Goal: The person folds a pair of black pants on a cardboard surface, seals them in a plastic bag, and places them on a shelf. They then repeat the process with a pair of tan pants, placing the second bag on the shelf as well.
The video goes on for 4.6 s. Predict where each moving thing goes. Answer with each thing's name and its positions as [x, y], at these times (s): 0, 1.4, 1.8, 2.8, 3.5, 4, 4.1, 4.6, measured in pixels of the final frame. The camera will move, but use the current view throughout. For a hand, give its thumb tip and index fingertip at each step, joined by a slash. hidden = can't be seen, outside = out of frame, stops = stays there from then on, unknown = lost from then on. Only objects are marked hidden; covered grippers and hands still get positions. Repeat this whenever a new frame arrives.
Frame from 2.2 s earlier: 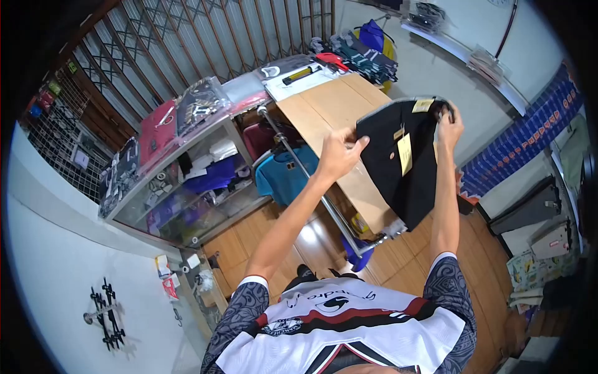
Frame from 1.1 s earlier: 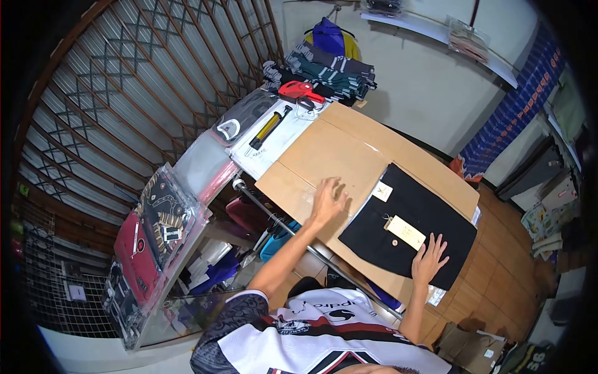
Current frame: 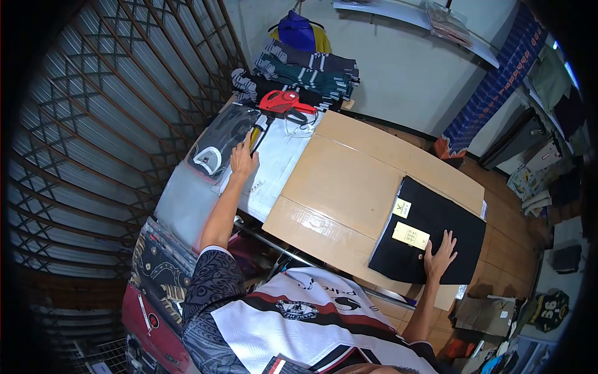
black pants: [430, 234] [436, 244] [415, 225] [377, 205] [379, 204] [380, 204] [379, 204] [360, 196]
yellow and black hand pump: [256, 135] [249, 144] stops
left hand: [255, 155]/[247, 132] [399, 203]/[392, 202] [340, 169]/[333, 169] [270, 145]/[265, 145] [268, 143]/[263, 144] [267, 143]/[263, 142] [267, 145]/[263, 141] [275, 167]/[269, 161]
right hand: [431, 243]/[446, 232] [455, 254]/[465, 247] [462, 262]/[472, 256] unknown

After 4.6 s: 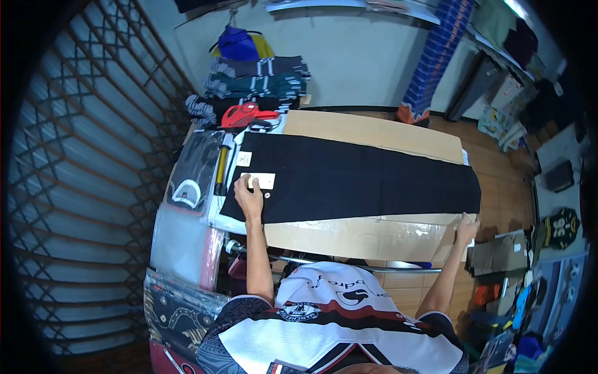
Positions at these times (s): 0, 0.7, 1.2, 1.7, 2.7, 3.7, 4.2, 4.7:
black pants: [346, 181] [350, 179] [373, 180] [275, 211] [312, 178] [382, 196] stops
cardboard folding board: [369, 189] [373, 187] [380, 202] [356, 184] [377, 191] stops
left hand: [255, 180]/[248, 175] [243, 182]/[243, 175] [239, 202]/[234, 199] [232, 200]/[228, 199] [251, 186]/[242, 182] [321, 187]/[312, 175] [321, 187]/[313, 176] [307, 205]/[292, 195]
right hand: [465, 213]/[477, 217] [489, 220]/[485, 217] [424, 211]/[420, 214] [346, 223]/[350, 206] [379, 185]/[384, 190] [443, 200]/[446, 204] [443, 198]/[445, 202] [467, 212]/[476, 213]

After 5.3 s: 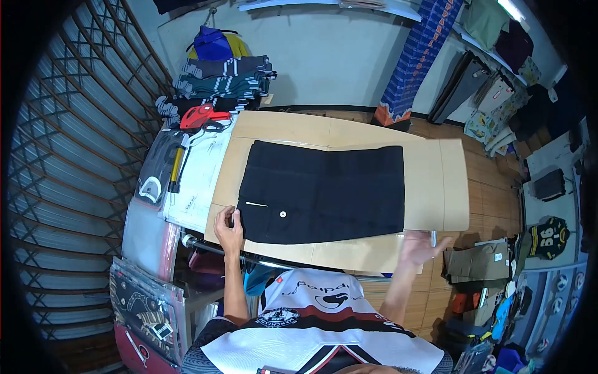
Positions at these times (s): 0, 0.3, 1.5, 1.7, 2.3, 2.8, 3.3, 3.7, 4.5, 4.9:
black pants: [322, 194] [271, 215] [277, 191] [274, 191] [273, 185] [275, 178] [276, 179] [274, 174] stops
cardboard folding board: [332, 192] [317, 185] [327, 189] stops
left hand: [236, 211]/[232, 208] [230, 212]/[228, 208] [248, 176]/[237, 174] [244, 169]/[238, 173] [258, 154]/[257, 149] [290, 145]/[293, 139] [292, 145]/[291, 135] [216, 210]/[214, 206] [166, 241]/[163, 240] [154, 241]/[154, 242]
right hand: [451, 240]/[438, 214] [321, 230]/[318, 210] [312, 192]/[317, 188] [301, 173]/[303, 163] [303, 193]/[309, 176] [365, 211]/[375, 198] [365, 197]/[376, 183] [365, 194]/[377, 180] stops

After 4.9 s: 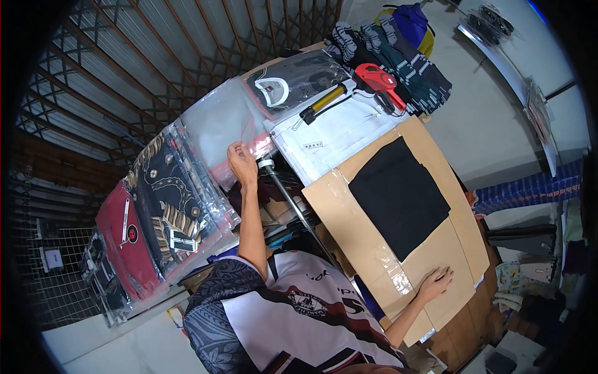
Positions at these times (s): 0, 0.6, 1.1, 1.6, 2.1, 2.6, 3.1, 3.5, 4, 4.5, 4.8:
clear plastic bag: [227, 126] [409, 242] [443, 285] [471, 308] [465, 324] [461, 316] [461, 316] [458, 310] [453, 301] stops
left hand: [244, 144]/[240, 144] [423, 266]/[426, 260] [426, 319]/[437, 316] [449, 312]/[453, 312] [477, 296]/[479, 290] [481, 296]/[482, 289] [481, 292]/[482, 288] [476, 279]/[476, 277] [465, 249]/[466, 248] [457, 246]/[467, 240] [437, 228]/[450, 212]
right hand: [440, 268]/[450, 269] [440, 281]/[457, 278] [446, 319]/[450, 316] [446, 342]/[447, 340] [443, 338]/[442, 338] [442, 332]/[442, 334] [438, 336]/[439, 338] [430, 322]/[430, 324] [415, 295]/[417, 296] [416, 295]/[417, 297] [428, 281]/[433, 283]

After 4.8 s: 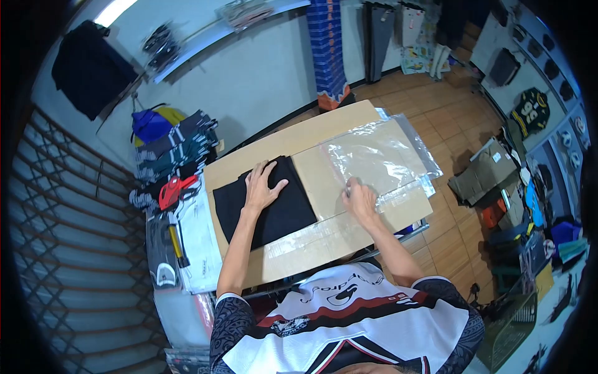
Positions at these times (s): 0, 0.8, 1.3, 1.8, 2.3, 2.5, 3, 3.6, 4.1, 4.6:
black pants: [264, 203] [288, 195] [299, 189] [298, 186] [299, 185] [303, 184] [314, 181] [343, 172] [350, 172] [386, 158]
left hand: [286, 181]/[275, 163] [325, 187]/[318, 163] [334, 174]/[326, 153] [332, 225]/[328, 195] [339, 212]/[333, 186] [337, 209]/[329, 179] [306, 201]/[296, 183] [327, 203]/[315, 182] [325, 218]/[308, 183] [363, 199]/[349, 168]
right hand: [347, 192]/[351, 186] [336, 163]/[340, 165] [345, 183]/[348, 178] [353, 210]/[357, 201] [351, 209]/[355, 202] [350, 207]/[353, 204] [351, 208]/[354, 208] [349, 208]/[353, 209] [365, 205]/[370, 208] [381, 195]/[384, 198]

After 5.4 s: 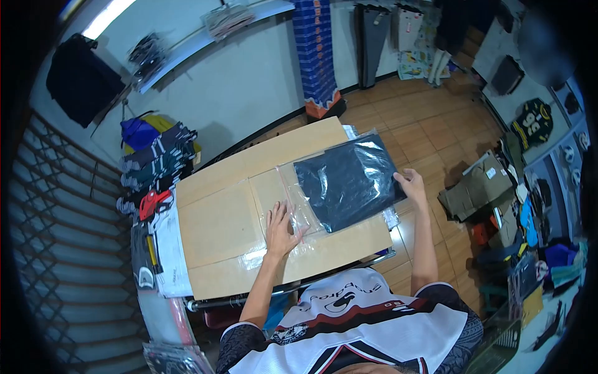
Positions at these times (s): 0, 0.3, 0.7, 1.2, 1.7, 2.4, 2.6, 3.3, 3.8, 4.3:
black pants: [348, 182] [348, 184] [362, 178] [439, 138] [370, 168] [317, 198] [320, 194] [325, 191] [324, 196] [323, 198]
clear plastic bag: [341, 184] [341, 186] [355, 181] [434, 140] [365, 177] [317, 206] [321, 203] [326, 201] [325, 207] [324, 209]
left hand: [308, 228]/[293, 206] [300, 224]/[288, 209] [299, 223]/[287, 211] [305, 218]/[292, 205] [299, 216]/[287, 209] [285, 252]/[286, 255] [288, 243]/[290, 247] [283, 246]/[288, 251] [279, 254]/[285, 259] [281, 253]/[286, 259]
right hand: [395, 174]/[404, 170] [381, 171]/[383, 173] [394, 164]/[394, 163] [465, 127]/[467, 127] [405, 140]/[400, 131] [333, 160]/[335, 144] [367, 198]/[373, 185] [370, 246]/[368, 250] [375, 248]/[371, 252] [370, 250]/[367, 254]

